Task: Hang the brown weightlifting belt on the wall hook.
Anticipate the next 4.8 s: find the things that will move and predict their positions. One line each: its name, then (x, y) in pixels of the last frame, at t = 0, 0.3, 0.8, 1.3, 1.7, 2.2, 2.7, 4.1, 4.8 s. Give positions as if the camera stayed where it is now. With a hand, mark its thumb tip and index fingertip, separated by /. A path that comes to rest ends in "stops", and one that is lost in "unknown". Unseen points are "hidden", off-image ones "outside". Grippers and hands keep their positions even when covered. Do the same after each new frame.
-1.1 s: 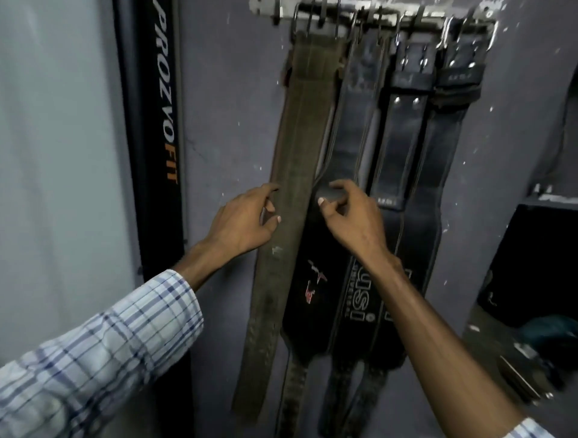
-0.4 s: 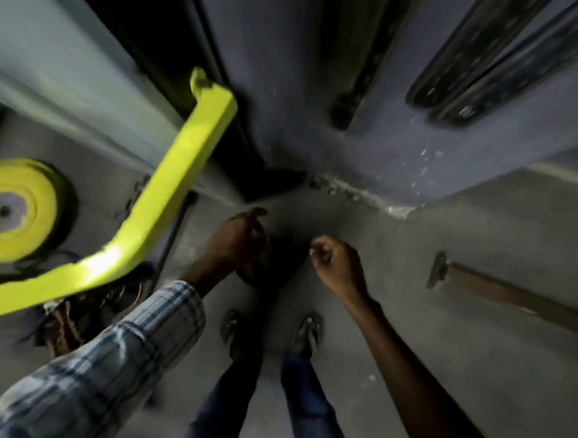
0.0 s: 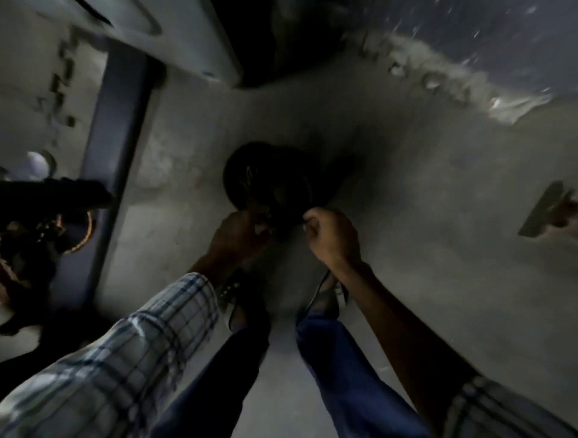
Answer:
brown leather weightlifting belt: (273, 182) (273, 182) (271, 198) (373, 284) hidden hidden hidden hidden hidden
left hand: (267, 233)/(268, 212) (267, 232)/(268, 219) (273, 221)/(268, 241) unknown
right hand: (306, 227)/(303, 219) (300, 223)/(297, 217) (282, 186)/(288, 196) unknown

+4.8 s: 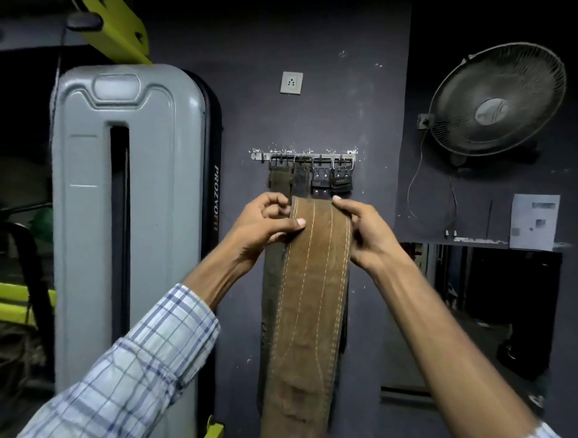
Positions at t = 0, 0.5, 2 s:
brown leather weightlifting belt: (309, 303) (278, 275) (262, 220)
left hand: (300, 225)/(289, 206) (280, 208)/(281, 210) (257, 169)/(253, 162)
right hand: (331, 198)/(319, 207) (288, 223)/(284, 233) (265, 167)/(276, 153)

